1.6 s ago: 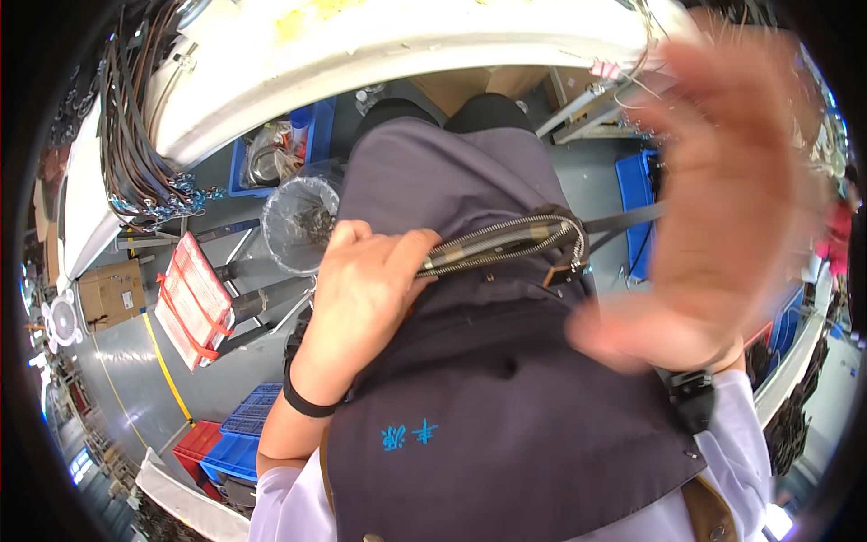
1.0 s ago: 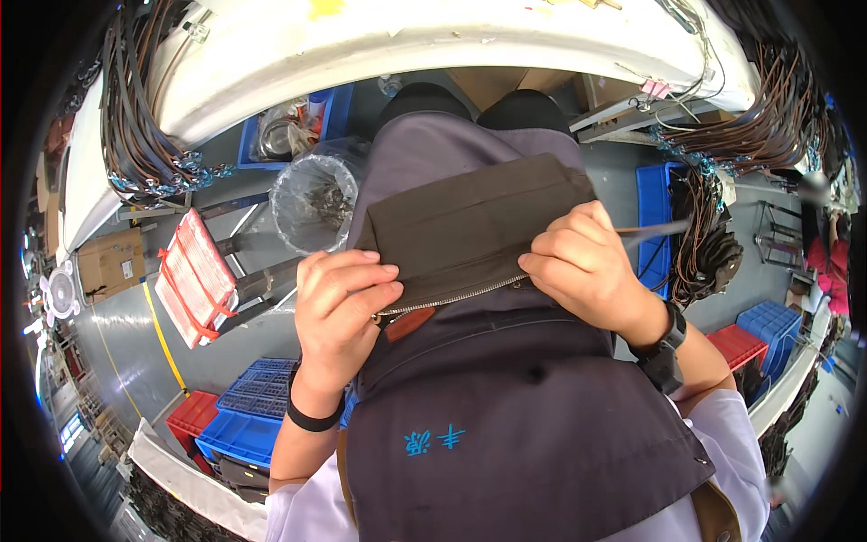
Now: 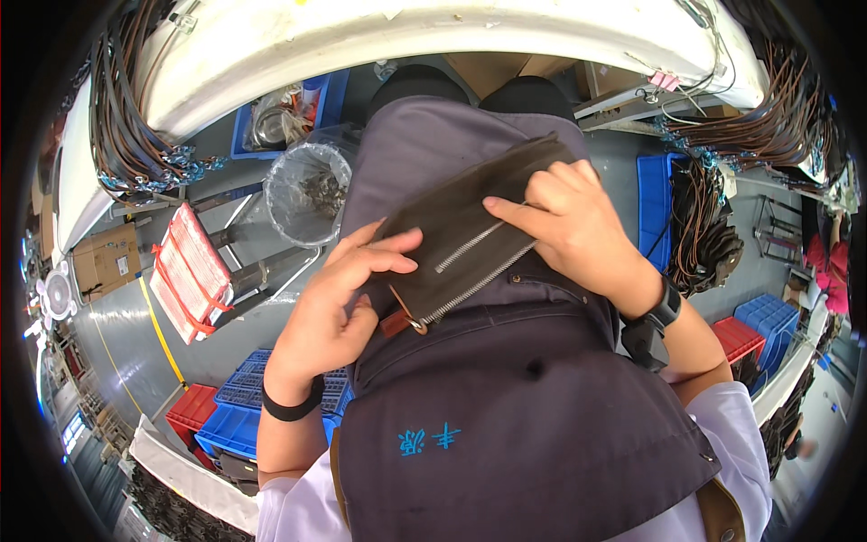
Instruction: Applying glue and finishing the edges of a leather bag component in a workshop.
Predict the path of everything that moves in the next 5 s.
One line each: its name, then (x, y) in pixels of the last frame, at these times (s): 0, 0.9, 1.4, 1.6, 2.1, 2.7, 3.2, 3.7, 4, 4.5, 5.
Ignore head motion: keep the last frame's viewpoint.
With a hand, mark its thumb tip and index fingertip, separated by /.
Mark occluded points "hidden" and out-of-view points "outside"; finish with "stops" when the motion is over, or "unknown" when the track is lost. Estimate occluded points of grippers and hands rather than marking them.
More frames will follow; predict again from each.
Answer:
dark olive zippered pouch with leather strap: (467, 228) (501, 221) (549, 201) (557, 207) (552, 214) (523, 200) (416, 177) (401, 47) outside (434, 16) (458, 147)
left hand: (367, 298)/(405, 270) (436, 177)/(416, 136) (501, 280)/(541, 242) (491, 274)/(538, 249) (494, 295)/(530, 274) (383, 253)/(401, 209) (329, 183)/(299, 104) (390, 145)/(245, 82) (459, 136)/(404, 64) (389, 159)/(310, 85) (414, 201)/(393, 178)
right hand: (535, 227)/(501, 202) (546, 356)/(538, 293) (585, 240)/(513, 256) (600, 220)/(520, 258) (589, 241)/(528, 282) (675, 187)/(609, 147) (481, 224)/(476, 188) (463, 90)/(450, 44) (472, 91)/(471, 42) (513, 139)/(494, 52) (515, 222)/(515, 203)

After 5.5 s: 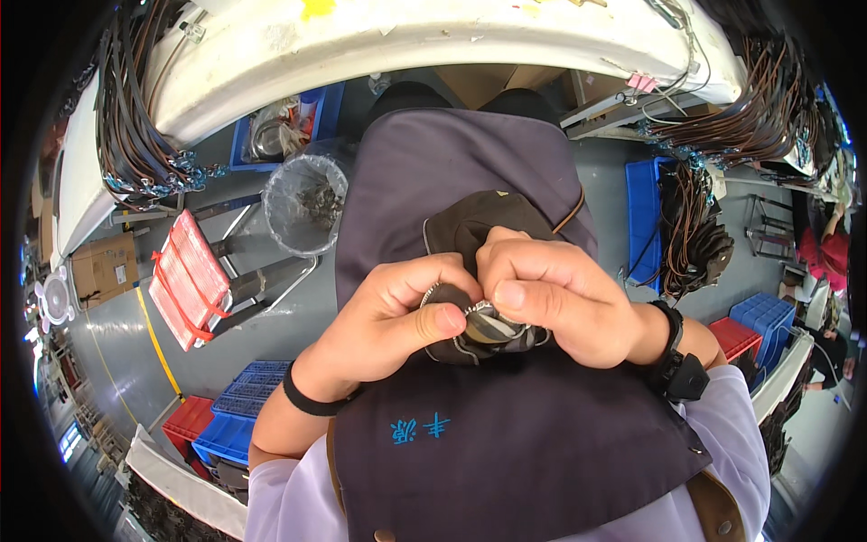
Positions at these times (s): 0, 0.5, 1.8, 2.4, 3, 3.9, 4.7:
dark olive zippered pouch with leather strap: (481, 257) (475, 243) (468, 200) (478, 220) (488, 230) (476, 235) (479, 194)
left hand: (461, 309)/(470, 307) (442, 301)/(432, 283) (410, 236)/(381, 200) (445, 239)/(413, 219) (447, 262)/(456, 245) (450, 242)/(435, 239) (271, 47)/(261, 48)
right hand: (503, 289)/(511, 315) (473, 279)/(481, 301) (479, 250)/(484, 235) (497, 237)/(507, 260) (486, 214)/(489, 257) (490, 188)/(479, 234) (513, 147)/(507, 193)

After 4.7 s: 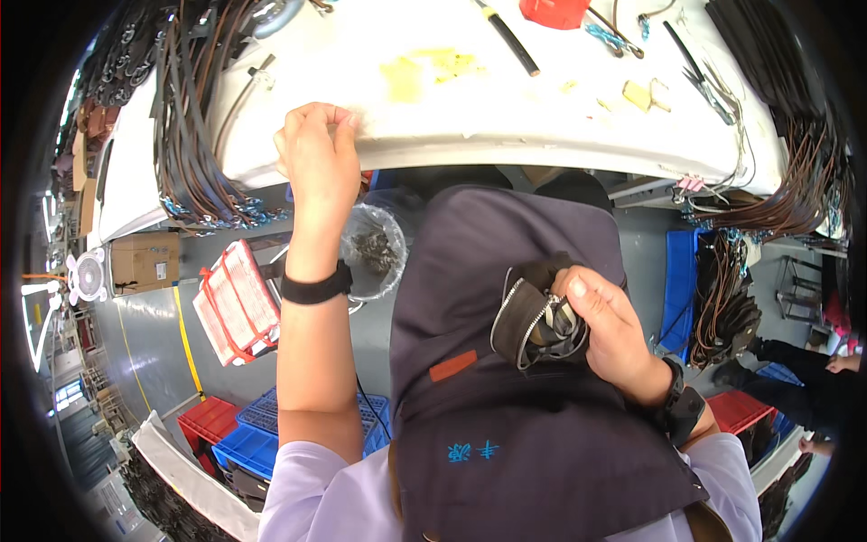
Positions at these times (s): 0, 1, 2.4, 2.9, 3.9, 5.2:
dark olive zippered pouch with leather strap: (539, 314) (575, 309) (561, 323) (540, 299) (542, 321) (537, 310)
left hand: (348, 117)/(338, 114) (533, 335)/(534, 321) (499, 394)/(554, 328) (516, 394)/(537, 311) (526, 381)/(527, 368) (539, 376)/(534, 362)
right hand: (574, 278)/(562, 314) (607, 319)/(637, 321) (571, 390)/(574, 335) (556, 376)/(536, 372) (568, 358)/(578, 376) (566, 356)/(566, 365)

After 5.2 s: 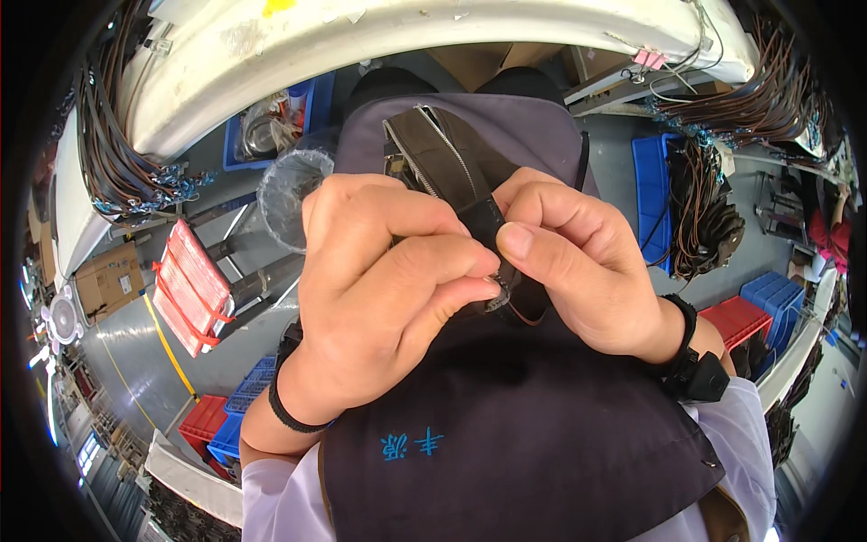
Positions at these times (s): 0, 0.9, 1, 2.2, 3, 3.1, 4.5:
dark olive zippered pouch with leather strap: (454, 183) (455, 186) (454, 185) (508, 192) (414, 126) (422, 125) (390, 137)
left hand: (480, 282)/(464, 258) (268, 95)/(269, 103) (256, 81)/(257, 87) (477, 232)/(447, 236) (468, 354)/(522, 225) (432, 385)/(509, 242) (394, 272)/(426, 234)
right hand: (509, 242)/(515, 259) (541, 188)/(539, 223) (542, 186)/(540, 222) (556, 273)/(577, 214) (568, 309)/(541, 292) (575, 303)/(550, 286) outside

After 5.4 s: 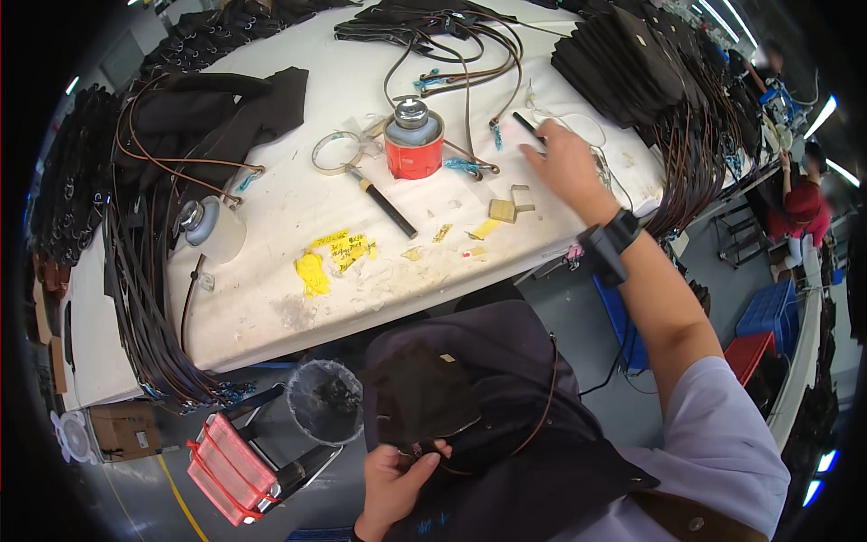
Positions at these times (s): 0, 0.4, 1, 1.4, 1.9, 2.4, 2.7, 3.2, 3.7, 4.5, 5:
dark olive zippered pouch with leather strap: (423, 393) (424, 390) (425, 389) (433, 397) (428, 403) (436, 410) (436, 412) (438, 413) (443, 417) stops
black-handled flat brush: (534, 131) (500, 65) (481, 52) (563, 152) (571, 237) (533, 484) (509, 507) (510, 505) (510, 509) (497, 515) (510, 508)
left hand: (435, 457)/(436, 442) (441, 454)/(443, 439) (438, 451)/(435, 438) (433, 456)/(428, 453) (450, 469)/(444, 450) (466, 481)/(457, 469) (470, 486)/(461, 468) (472, 483)/(462, 468) (472, 482)/(465, 472) (475, 488)/(467, 475) (475, 491)/(468, 475)
right hand: (528, 149)/(539, 144) (468, 82)/(467, 88) (456, 71)/(457, 73) (537, 166)/(534, 168) (551, 254)/(519, 244) (495, 498)/(501, 463) (471, 498)/(488, 469) (473, 499)/(494, 470) (472, 504)/(498, 472) (468, 510)/(491, 482) (485, 516)/(492, 483)

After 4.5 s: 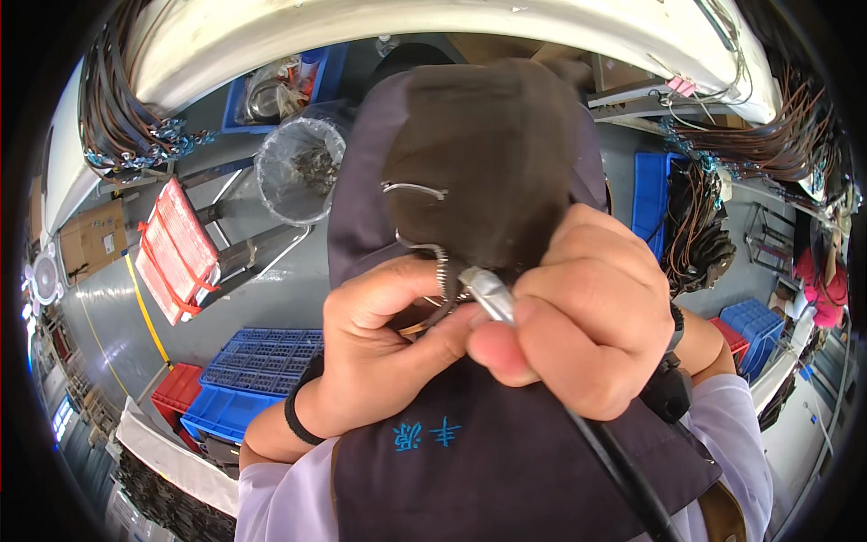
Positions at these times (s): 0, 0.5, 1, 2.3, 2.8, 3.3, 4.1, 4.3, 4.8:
dark olive zippered pouch with leather strap: (481, 165) (481, 165) (475, 165) (469, 163) (491, 173) (452, 202) (423, 152) (450, 177) (438, 202)
black-handled flat brush: (576, 413) (602, 401) (642, 343) (588, 410) (652, 330) (547, 157) (540, 120) (612, 81) (557, 126)
left hand: (475, 315)/(475, 285) (478, 323)/(479, 286) (484, 322)/(490, 294) (481, 321)/(473, 289) (462, 330)/(458, 297) (449, 321)/(439, 283) (422, 225)/(405, 202) (458, 311)/(484, 267) (416, 291)/(408, 274)
right hand: (469, 364)/(543, 314) (498, 388)/(549, 317) (547, 359)/(580, 295) (464, 375)/(499, 306) (538, 331)/(555, 281) (417, 126)/(424, 70) (379, 51)/(393, 32) (372, 34)/(374, 23) (359, 116)/(369, 67)

